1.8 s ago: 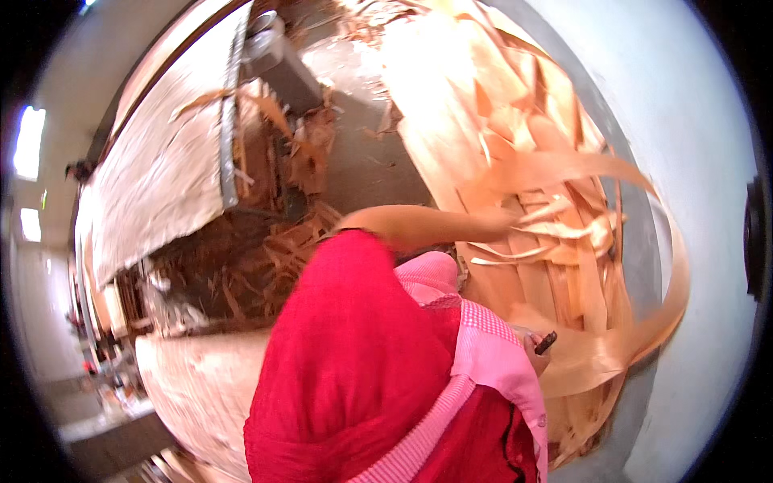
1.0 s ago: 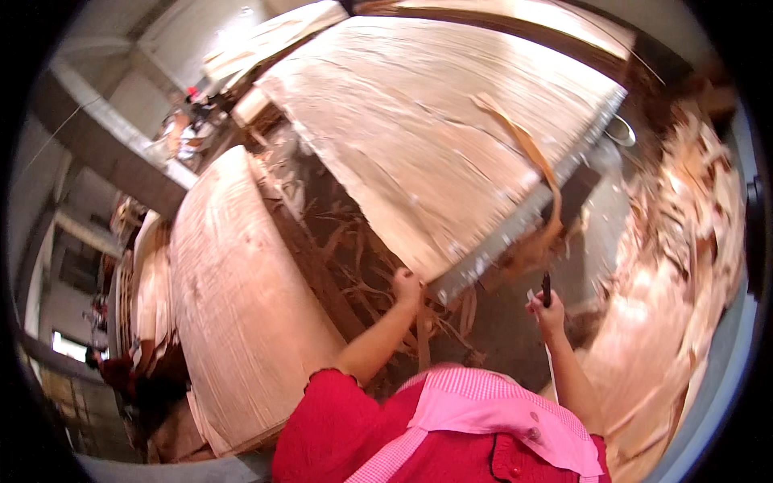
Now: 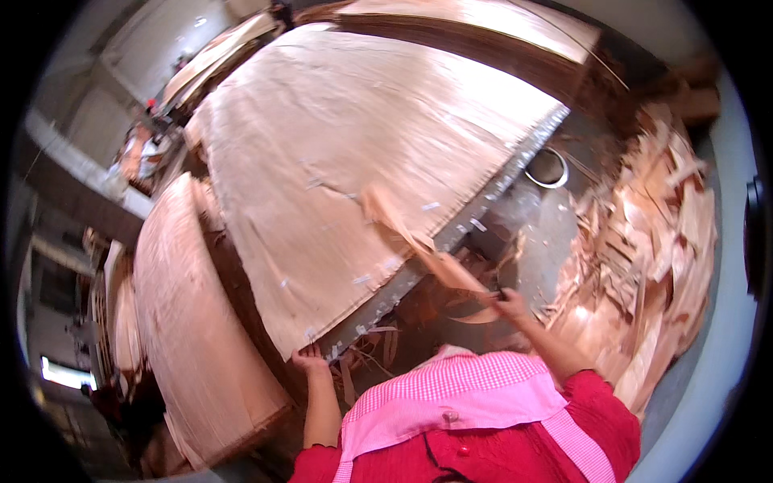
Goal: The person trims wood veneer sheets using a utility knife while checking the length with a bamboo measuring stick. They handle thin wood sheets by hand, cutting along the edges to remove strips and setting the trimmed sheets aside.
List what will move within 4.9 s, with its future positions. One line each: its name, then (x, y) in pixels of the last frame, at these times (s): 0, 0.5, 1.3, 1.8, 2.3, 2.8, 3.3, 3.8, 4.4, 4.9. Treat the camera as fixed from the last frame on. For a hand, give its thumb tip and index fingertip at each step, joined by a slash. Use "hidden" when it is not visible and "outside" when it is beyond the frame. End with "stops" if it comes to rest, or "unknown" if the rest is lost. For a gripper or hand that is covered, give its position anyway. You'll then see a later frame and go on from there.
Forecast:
dark utility knife: (496, 296) (590, 244) (611, 154) (559, 112) (543, 135) (578, 98) (630, 95) (623, 102) (542, 104) (456, 195)
bamboo measuring stick: (574, 40) (574, 40) (574, 40) (574, 40) (574, 40) (574, 40) (581, 41) (551, 26) (476, 44) (402, 117)
large taped veneer sheet: (356, 163) (368, 134) stops
narrow ragged veneer offcut: (435, 257) (553, 278) hidden hidden hidden hidden hidden hidden hidden hidden
left hand: (292, 348)/(297, 341) (354, 253)/(339, 240) (544, 116)/(536, 101) (541, 102)/(527, 92) (544, 108)/(529, 97) (541, 115)/(524, 106) (537, 107)/(524, 96) (542, 110)/(527, 98) (559, 183)/(550, 173) (441, 330)/(419, 337)
right hand: (493, 299)/(494, 296) (584, 252)/(587, 239) (607, 157)/(603, 160) (559, 117)/(562, 122) (546, 136)/(543, 134) (581, 99)/(577, 94) (629, 95)/(632, 95) (622, 100)/(623, 103) (542, 115)/(546, 119) (463, 203)/(470, 207)

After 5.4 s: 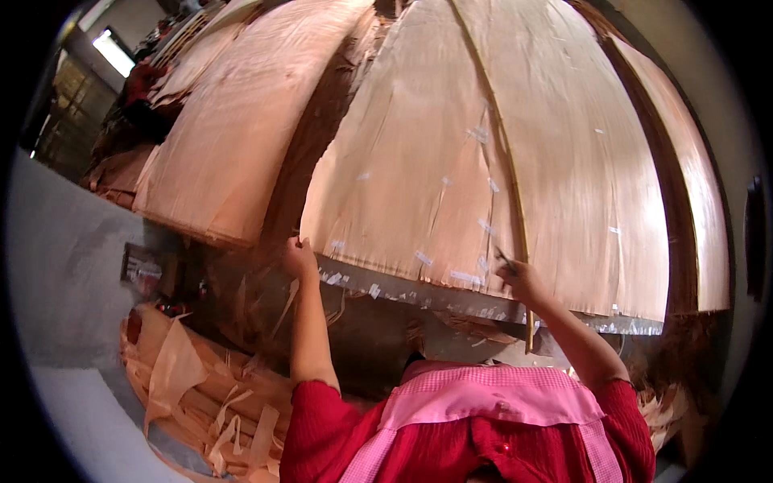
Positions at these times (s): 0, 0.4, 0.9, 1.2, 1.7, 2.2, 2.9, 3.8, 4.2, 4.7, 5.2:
dark utility knife: (505, 261) (520, 181) (592, 235) (582, 255) (625, 261) (706, 314) (714, 339) (706, 328) (694, 328) (693, 331) (696, 337)
bamboo measuring stick: (505, 151) (505, 151) (538, 314) (537, 330) (634, 336) (709, 358) (718, 358) hidden hidden hidden hidden
large taped veneer sheet: (495, 157) (571, 144) (619, 183) (642, 211) (676, 237) (715, 269) (722, 278) (713, 273) (710, 269) (713, 267) (710, 254)
left hand: (305, 239)/(301, 239) (496, 246)/(497, 237) (515, 326)/(511, 334) (504, 331)/(496, 336) (581, 352)/(579, 344) (623, 324)/(621, 330) (637, 312)/(633, 308) (659, 307)/(654, 305) (669, 318)/(666, 323) (698, 259)/(699, 251) (690, 230)/(689, 226)
right hand: (499, 272)/(499, 275) (507, 177)/(501, 183) (583, 244)/(580, 250) (581, 265)/(582, 258) (616, 268)/(607, 274) (701, 317)/(698, 319) (713, 337)/(712, 338) (704, 327)/(703, 323) (694, 325)/(692, 324) (693, 329)/(692, 327) (695, 335)/(694, 333)

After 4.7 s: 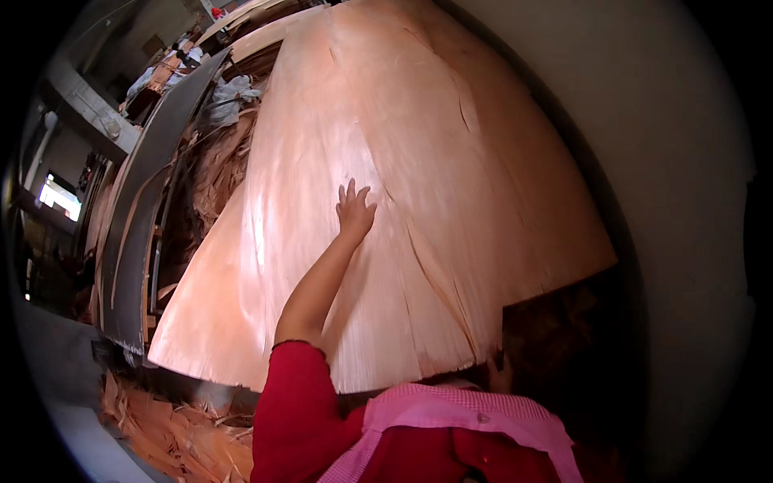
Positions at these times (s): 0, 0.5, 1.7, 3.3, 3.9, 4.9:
dark utility knife: (499, 359) (504, 376) (506, 381) (507, 340) (593, 298) (313, 389)
bamboo measuring stick: hidden hidden hidden (461, 244) (372, 210) (410, 335)
large taped veneer sheet: (356, 211) (374, 176) (385, 167) (412, 256) (358, 206) (292, 262)
left hand: (372, 207)/(368, 189) (372, 155)/(372, 149) (364, 140)/(352, 131) (472, 315)/(484, 315) (421, 359)/(417, 353) (431, 410)/(433, 396)
right hand: (488, 357)/(497, 346) (493, 374)/(503, 363) (496, 378)/(509, 366) (506, 351)/(507, 336) (577, 307)/(582, 294) (323, 391)/(327, 379)

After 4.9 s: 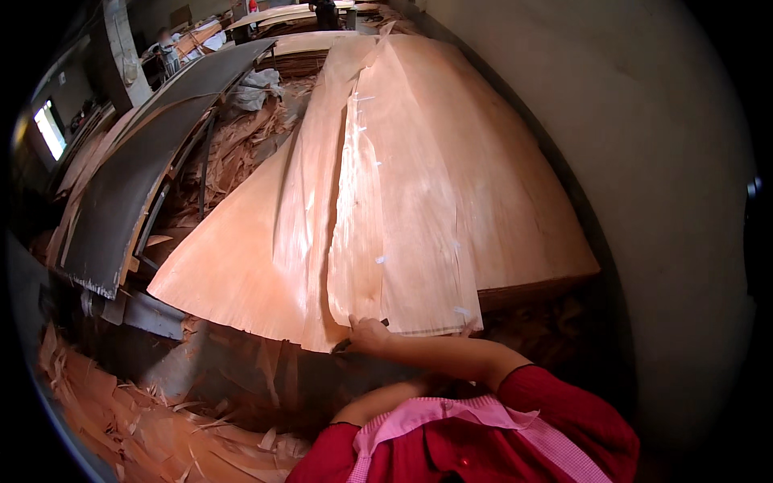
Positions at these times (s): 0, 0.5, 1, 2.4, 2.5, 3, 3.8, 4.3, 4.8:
dark utility knife: (343, 345) (486, 269) (500, 269) (581, 248) (576, 244) (578, 261) (567, 240) (566, 252) (558, 257)
bamboo measuring stick: (478, 278) (481, 331) (467, 235) hidden hidden hidden (567, 283) (569, 292) (563, 297)
large taped veneer sheet: (362, 211) (353, 234) (325, 224) (426, 166) (425, 170) (437, 166) (402, 205) (419, 225) (420, 223)
left hand: (454, 371)/(456, 357) (484, 328)/(477, 303) (213, 342)/(214, 344) (308, 294)/(297, 290) (317, 299)/(307, 298) (335, 303)/(325, 298) (325, 291)/(320, 294) (325, 298)/(320, 302) (316, 300)/(311, 302)
right hand: (355, 346)/(359, 335) (477, 283)/(480, 287) (485, 285)/(488, 295) (568, 255)/(564, 255) (567, 254)/(563, 254) (561, 263)/(561, 261) (556, 244)/(556, 245) (556, 258)/(556, 261) (550, 262)/(553, 267)

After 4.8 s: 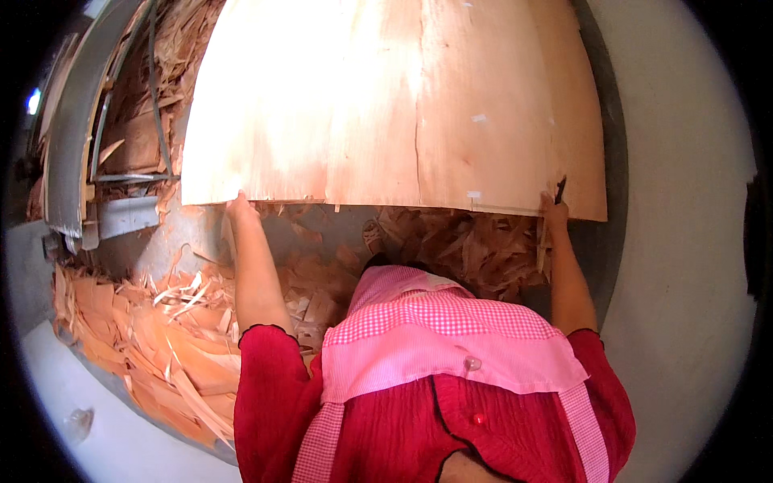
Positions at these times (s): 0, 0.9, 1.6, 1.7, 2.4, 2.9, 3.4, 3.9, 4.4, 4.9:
dark utility knife: (559, 191) (470, 128) (620, 107) (630, 121) (630, 157) (596, 210) (525, 212) (551, 267) (544, 192) (570, 200)
bamboo measuring stick: (542, 248) hidden (600, 101) (600, 101) (600, 101) (600, 101) (569, 105) (607, 159) (571, 110) (571, 112)
large taped veneer sheet: (380, 91) (377, 28) (450, 38) (462, 33) (491, 49) (484, 59) (484, 59) (460, 54) (439, 60) (395, 91)
left hand: (242, 189)/(238, 190) (419, 166)/(402, 162) (479, 166)/(470, 140) (470, 169)/(461, 142) (466, 174)/(459, 144) (464, 169)/(457, 140) (431, 200)/(443, 177) (324, 226)/(325, 201) (232, 195)/(234, 200) (248, 188)/(250, 182)
right hand: (546, 192)/(548, 198) (472, 140)/(470, 138) (615, 118)/(614, 115) (625, 128)/(623, 124) (629, 166)/(629, 168) (597, 212)/(599, 201) (522, 219)/(531, 208) (547, 265)/(549, 261) (538, 203)/(548, 194) (559, 198)/(561, 200)

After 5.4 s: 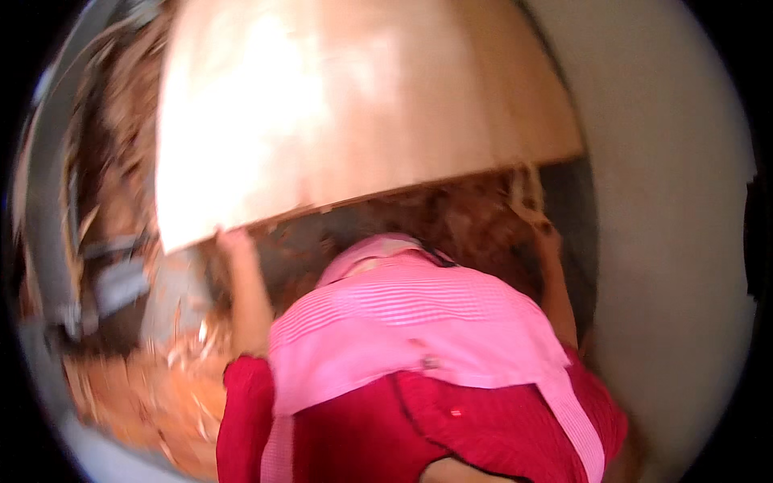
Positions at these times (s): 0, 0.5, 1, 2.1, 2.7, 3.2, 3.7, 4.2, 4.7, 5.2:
dark utility knife: (542, 227) (524, 174) (550, 213) (518, 157) (528, 157) (517, 164) (548, 192) (559, 230) (506, 241) (408, 259)
bamboo measuring stick: (531, 181) (516, 89) (562, 181) (528, 75) (538, 74) (526, 50) (562, 87) (574, 112) (400, 33) (277, 41)
large taped veneer sheet: (344, 97) (375, 86) (367, 84) (357, 46) stops
left hand: (227, 215)/(236, 208) (214, 221)/(219, 225) (209, 221)/(215, 224) (517, 170)/(512, 162) (512, 216)/(510, 211) (491, 184)/(512, 173) (492, 197)/(509, 179) (400, 193)/(412, 173) unknown
right hand: (536, 233)/(546, 234) (518, 180)/(527, 178) (545, 213)/(554, 210) (514, 164)/(518, 163) (523, 167)/(528, 163) (513, 170)/(519, 166) (545, 191)/(551, 188) (557, 232)/(560, 232) (456, 239)/(461, 236) (398, 253)/(398, 264)

